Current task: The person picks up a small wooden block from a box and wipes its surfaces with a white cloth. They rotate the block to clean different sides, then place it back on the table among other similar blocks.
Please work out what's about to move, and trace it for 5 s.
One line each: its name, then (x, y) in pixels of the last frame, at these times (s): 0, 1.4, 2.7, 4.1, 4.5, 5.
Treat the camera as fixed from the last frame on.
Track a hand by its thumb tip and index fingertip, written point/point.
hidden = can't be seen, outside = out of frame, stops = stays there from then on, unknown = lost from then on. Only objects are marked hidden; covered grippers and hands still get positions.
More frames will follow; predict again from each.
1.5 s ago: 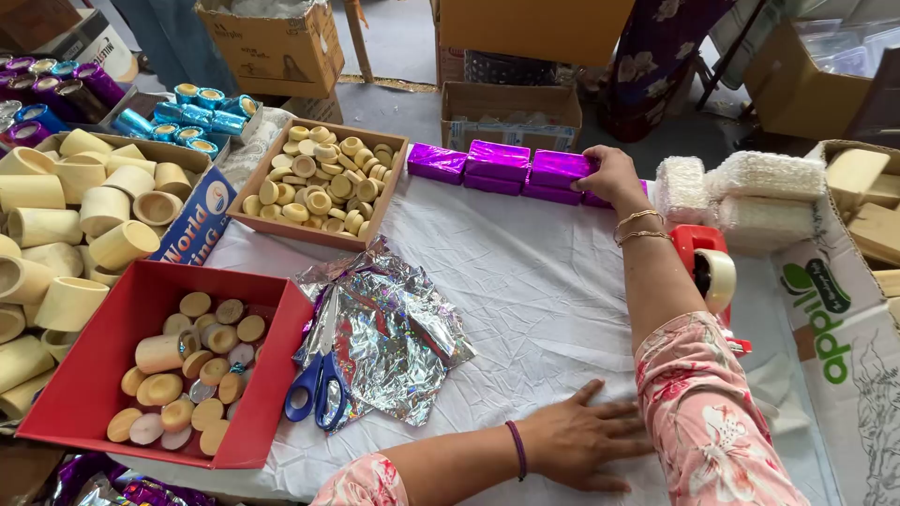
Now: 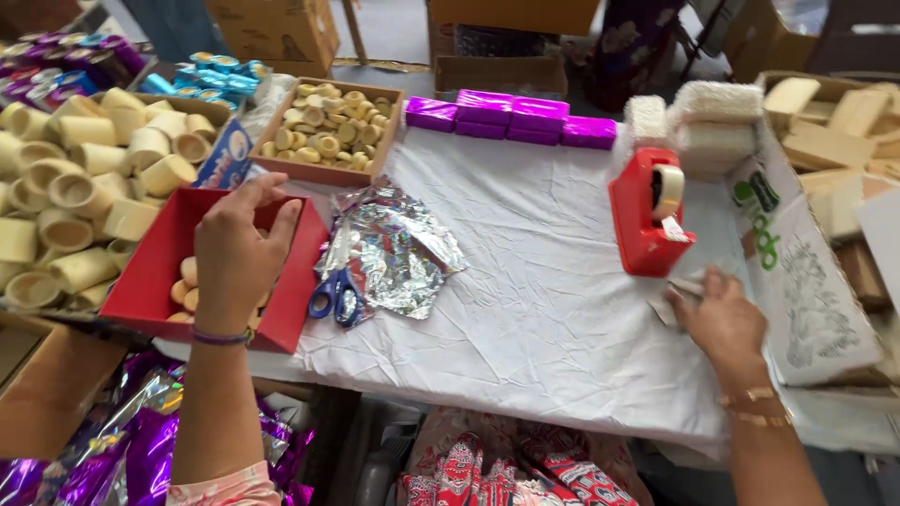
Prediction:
small pale wooden block: hidden (863, 293) (696, 282) (510, 230) stops
striped pale wooden block: hidden (898, 284) (722, 289) (710, 279) stops
small white cloth: (675, 301) (477, 308) (536, 295) hidden (524, 210) (522, 201)
left hand: (302, 205)/(293, 181) (893, 309)/outside (675, 321)/(717, 242) (447, 365)/(443, 310) (420, 354)/(408, 316) (358, 333)/(376, 306)
right hand: (672, 294)/(713, 277) (459, 321)/(452, 311) (514, 303)/(508, 288) (529, 207)/(514, 199) (504, 224)/(504, 202) (502, 259)/(499, 208)

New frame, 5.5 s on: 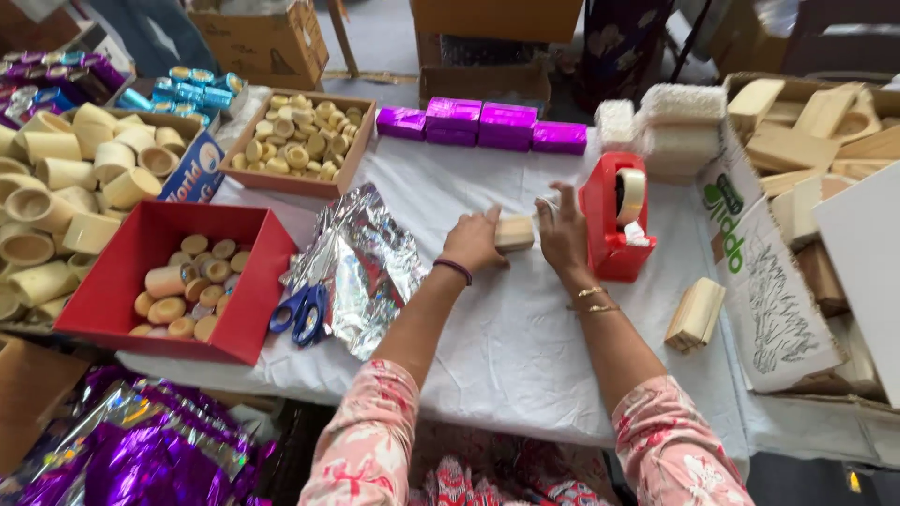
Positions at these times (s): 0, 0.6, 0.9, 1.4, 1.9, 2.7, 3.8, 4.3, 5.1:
small pale wooden block: (512, 233) (508, 240) (496, 234) (488, 245) (505, 244) (522, 232) (525, 236) (518, 238) (525, 235)
small white cloth: (547, 208) (519, 221) (498, 230) (507, 239) (509, 238) (488, 237) stops
left hand: (506, 269)/(497, 200) (510, 263)/(495, 234) (503, 250)/(492, 228) (486, 267)/(468, 240) (520, 261)/(500, 242) (506, 244)/(499, 226) (510, 262)/(496, 231) (503, 254)/(497, 234) (506, 249)/(501, 226)
right hand: (538, 201)/(545, 191) (525, 215)/(522, 204) (507, 232)/(504, 224) (506, 229)/(504, 217) (512, 229)/(518, 227) (491, 240)/(494, 236) (501, 236)/(506, 234) (490, 248)/(491, 240) (494, 243)/(498, 239)

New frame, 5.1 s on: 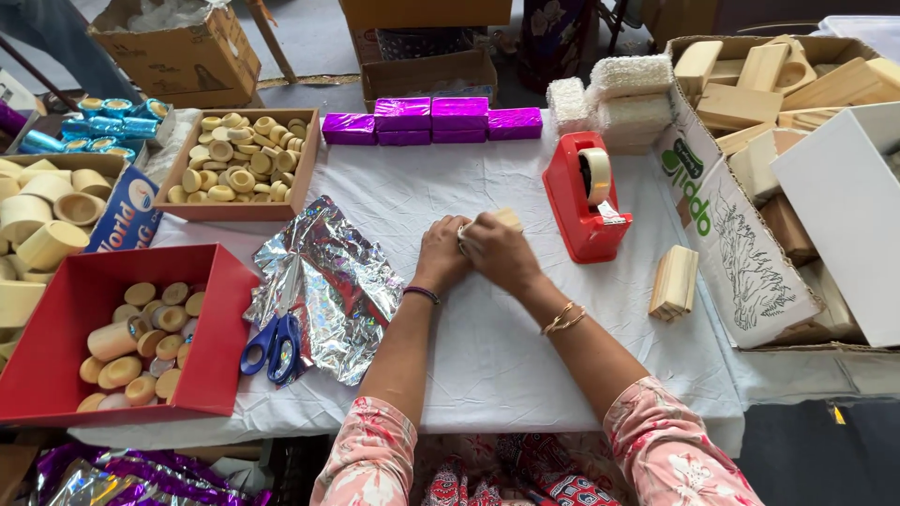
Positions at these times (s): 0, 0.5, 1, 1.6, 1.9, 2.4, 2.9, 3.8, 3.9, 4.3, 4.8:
small pale wooden block: (496, 229) (484, 235) (472, 223) (473, 232) (474, 233) (478, 230) (479, 228) (488, 222) (478, 231) stops
small white cloth: (464, 239) (500, 227) (490, 221) (489, 223) (469, 237) (499, 215) (486, 230) (461, 243) (485, 225) (494, 220) (497, 220)
left hand: (479, 245)/(471, 223) (491, 260)/(472, 230) (484, 238)/(469, 209) (483, 248)/(469, 227) (480, 246)/(465, 238) (487, 249)/(467, 232) (486, 249)/(464, 238) (475, 238)/(462, 238) (484, 246)/(466, 237) stops
right hand: (467, 242)/(471, 238) (492, 225)/(497, 223) (493, 225)/(488, 205) (481, 224)/(480, 213) (467, 238)/(463, 225) (497, 208)/(503, 208) (489, 215)/(496, 216) (461, 233)/(464, 230) (477, 220)/(478, 217) (485, 216)/(492, 219) (498, 208)/(505, 209)

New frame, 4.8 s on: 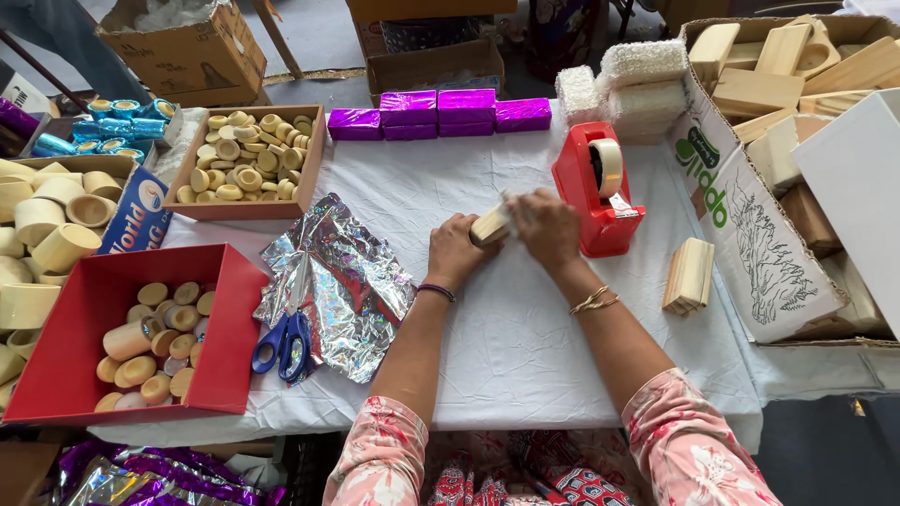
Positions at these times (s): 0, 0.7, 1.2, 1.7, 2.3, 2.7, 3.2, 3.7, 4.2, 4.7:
small pale wooden block: (492, 225) (494, 227) (494, 222) (502, 218) (498, 227) (497, 225) (500, 222) (505, 216) (509, 215) (498, 225)
small white cloth: (510, 212) (506, 212) (516, 202) (476, 237) (510, 214) (509, 213) (516, 207) (494, 225) (486, 232) (510, 212)
right hand: (511, 200)/(519, 201) (499, 206)/(507, 209) (514, 194)/(521, 195) (486, 218)/(491, 218) (504, 206)/(511, 207) (504, 205)/(513, 209) (511, 201)/(516, 197) (500, 208)/(513, 216) (485, 221)/(498, 225) (502, 204)/(514, 212)

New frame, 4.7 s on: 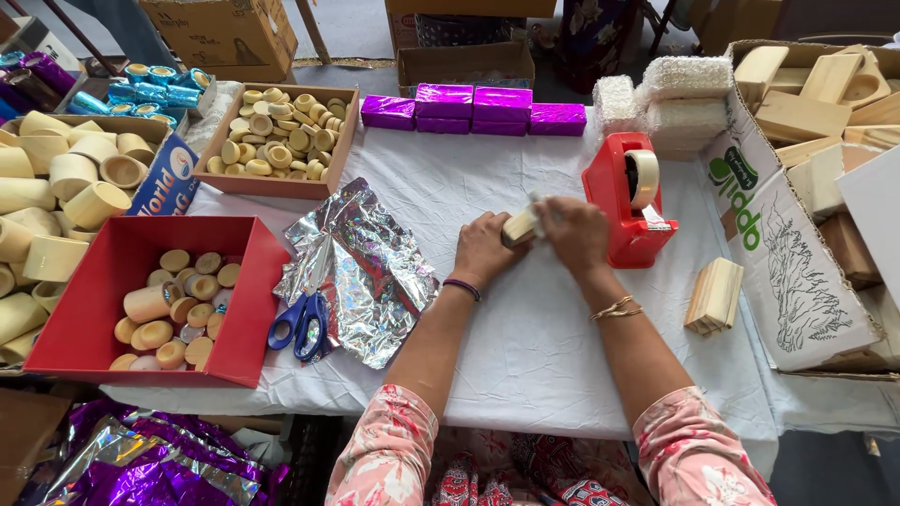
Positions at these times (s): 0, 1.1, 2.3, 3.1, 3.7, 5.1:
small pale wooden block: (522, 226) (523, 225) (533, 218) (534, 216) (526, 225) (537, 215)
small white cloth: (537, 214) (522, 221) (510, 229) (508, 234) (544, 209) (517, 228)
right hand: (530, 206)/(541, 214) (521, 215)/(529, 219) (513, 220)/(518, 218) (510, 222)/(514, 215) (544, 199)/(549, 197) (517, 220)/(522, 213)

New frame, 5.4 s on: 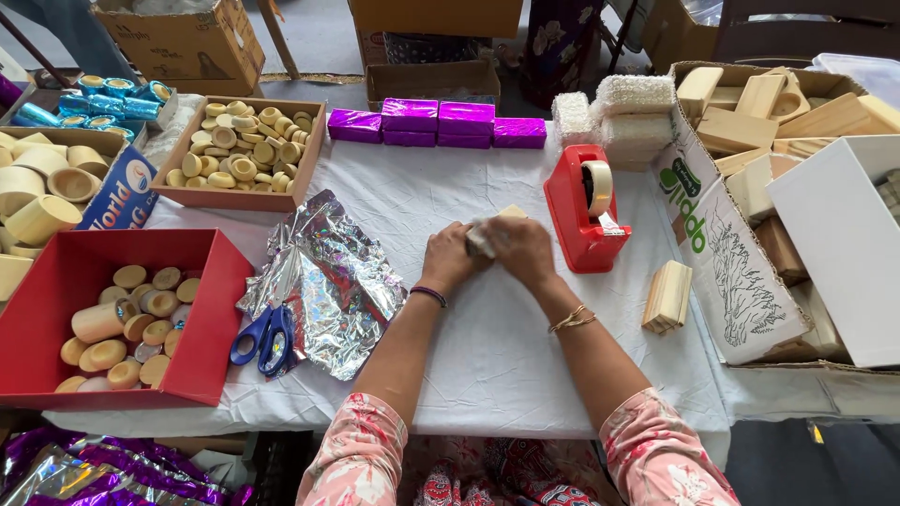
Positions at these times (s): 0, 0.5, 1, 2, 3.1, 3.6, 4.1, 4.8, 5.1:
small pale wooden block: (499, 225) (500, 224) (483, 226) (492, 228) (486, 238) (485, 237) (492, 228) stops
small white cloth: (481, 238) (477, 240) (502, 222) (472, 244) (505, 222) (499, 225) (475, 237) (511, 220) (476, 237)
left hand: (495, 254)/(478, 241) (491, 249)/(473, 239) (484, 237)/(474, 211) (485, 251)/(469, 234) (492, 264)/(475, 237) (492, 263)/(472, 237) (492, 260)/(473, 233) stops
right hand: (489, 222)/(497, 224) (476, 231)/(480, 224) (499, 215)/(503, 209) (474, 238)/(481, 236) (502, 215)/(511, 217) (500, 216)/(505, 214) (485, 226)/(490, 228) (508, 216)/(508, 211) (479, 233)/(484, 233)

